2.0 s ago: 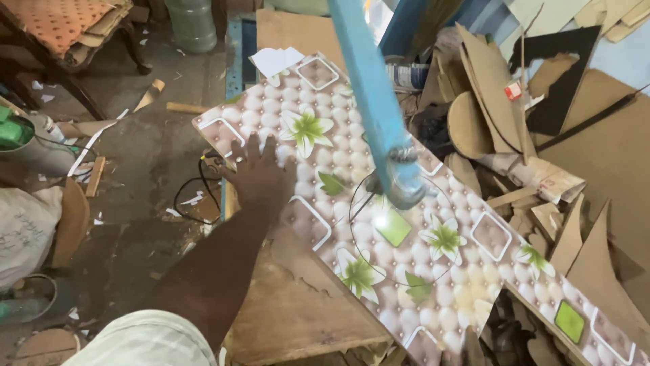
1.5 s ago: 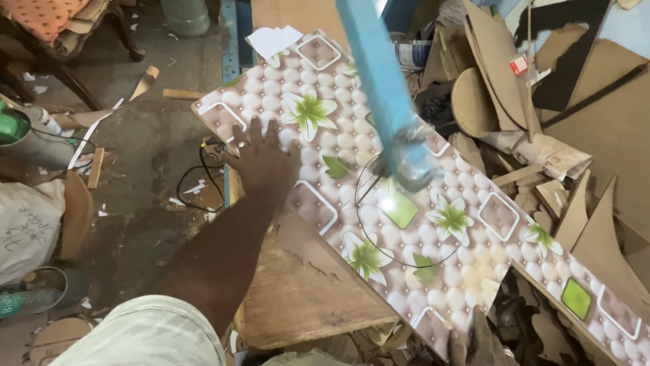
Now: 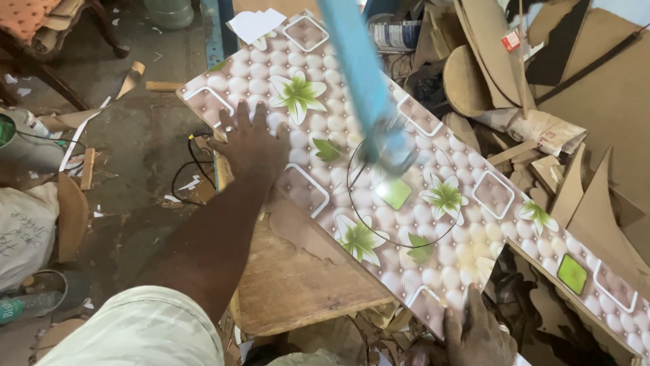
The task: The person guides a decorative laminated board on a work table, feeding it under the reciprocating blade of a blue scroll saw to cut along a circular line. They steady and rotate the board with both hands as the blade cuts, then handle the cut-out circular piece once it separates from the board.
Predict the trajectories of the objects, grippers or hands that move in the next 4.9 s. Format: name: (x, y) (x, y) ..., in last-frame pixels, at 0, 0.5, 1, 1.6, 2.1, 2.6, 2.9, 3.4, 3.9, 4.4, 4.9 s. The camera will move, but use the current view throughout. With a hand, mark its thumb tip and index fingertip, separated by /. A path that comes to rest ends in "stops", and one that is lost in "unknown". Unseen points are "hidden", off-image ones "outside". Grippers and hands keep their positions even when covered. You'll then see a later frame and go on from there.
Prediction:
left hand: (284, 130)/(259, 105) (285, 128)/(260, 102) (282, 139)/(255, 112) (280, 140)/(252, 114) (281, 140)/(252, 114) (281, 141)/(252, 114) (280, 139)/(252, 114) (279, 133)/(250, 109) (281, 142)/(252, 115) stops
right hand: (448, 312)/(474, 285) (448, 311)/(474, 286) (456, 312)/(476, 286) (456, 312)/(477, 284) (457, 310)/(479, 281) (459, 304)/(479, 276) (458, 305)/(479, 276) (460, 305)/(482, 280) (451, 315)/(472, 289) (449, 320)/(474, 293) (448, 320)/(473, 294)

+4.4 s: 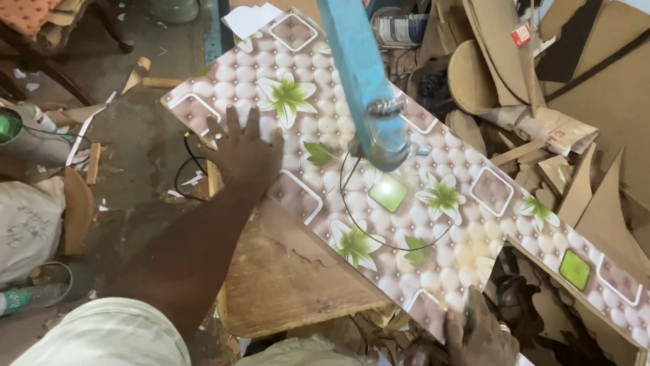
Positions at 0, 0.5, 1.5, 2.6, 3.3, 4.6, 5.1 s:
floral laminated board: (472, 228) (473, 230) (475, 231) (480, 238) (479, 235) (479, 235) (480, 242)
left hand: (279, 135)/(252, 109) (280, 136)/(254, 109) (283, 138)/(258, 110) (289, 134)/(267, 106) (284, 146)/(258, 118) (285, 135)/(262, 110) (286, 133)/(266, 105)
right hand: (449, 315)/(475, 288) (448, 315)/(473, 289) (447, 317)/(471, 294) (441, 323)/(470, 299) (451, 319)/(477, 295) (446, 319)/(471, 296) (440, 325)/(468, 302)

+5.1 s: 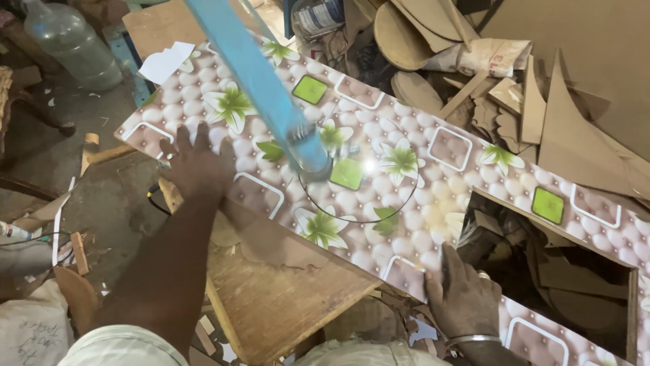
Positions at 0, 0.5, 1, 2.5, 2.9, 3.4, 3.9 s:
left hand: (230, 143)/(202, 123) (223, 157)/(193, 137) (222, 159)/(189, 140) stops
right hand: (429, 273)/(449, 243) (432, 272)/(450, 240) (430, 260)/(449, 228) (345, 230)/(350, 179) (349, 232)/(355, 179) (342, 235)/(345, 180) (348, 231)/(347, 179)

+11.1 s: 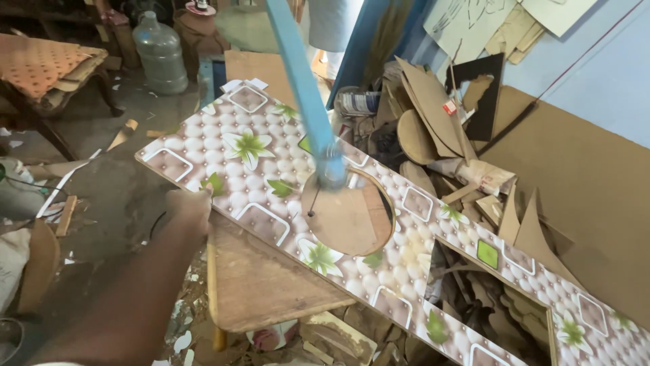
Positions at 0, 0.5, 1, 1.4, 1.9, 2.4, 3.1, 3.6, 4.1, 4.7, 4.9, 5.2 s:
floral laminated board: (411, 239) (391, 229) (376, 224) (381, 227) (376, 215) (375, 226) (374, 226) (372, 222) (373, 221) stops
left hand: (212, 186)/(191, 196) (168, 223)/(154, 236) (135, 288)/(136, 298) (150, 297)/(149, 311) (154, 301)/(133, 309) (152, 304)/(130, 307) (152, 308)/(133, 324) (149, 306)/(132, 315) (149, 307)/(132, 312) (151, 309)/(133, 319) (147, 310)/(128, 322) (149, 311)/(135, 327)

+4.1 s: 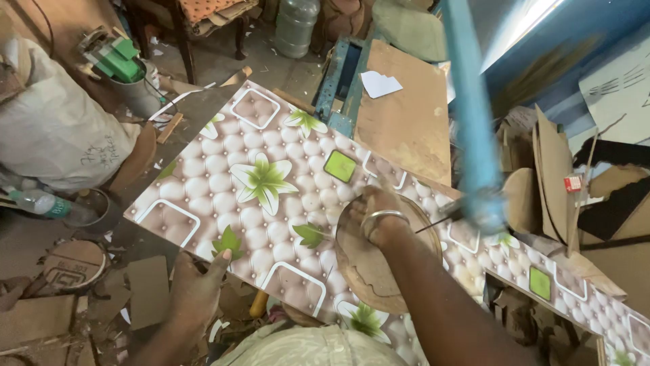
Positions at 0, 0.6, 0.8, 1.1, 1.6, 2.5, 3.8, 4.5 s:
floral laminated board: (461, 274) (463, 279) (463, 280) (464, 277) (461, 298) (463, 280) (464, 275) (465, 284)
left hand: (229, 252)/(212, 248) (229, 255)/(210, 254) (227, 254)/(205, 254) (226, 254)/(208, 261) (222, 252)/(206, 253) (221, 251)/(195, 242) (203, 232)/(177, 225) (193, 197)/(158, 175)
right hand: (372, 184)/(359, 191) (349, 220)/(353, 209) (347, 261)/(346, 229) (387, 315)/(377, 281) (437, 261)/(427, 243) (388, 314)/(387, 304) (464, 306)/(469, 291) (476, 344)/(480, 348)

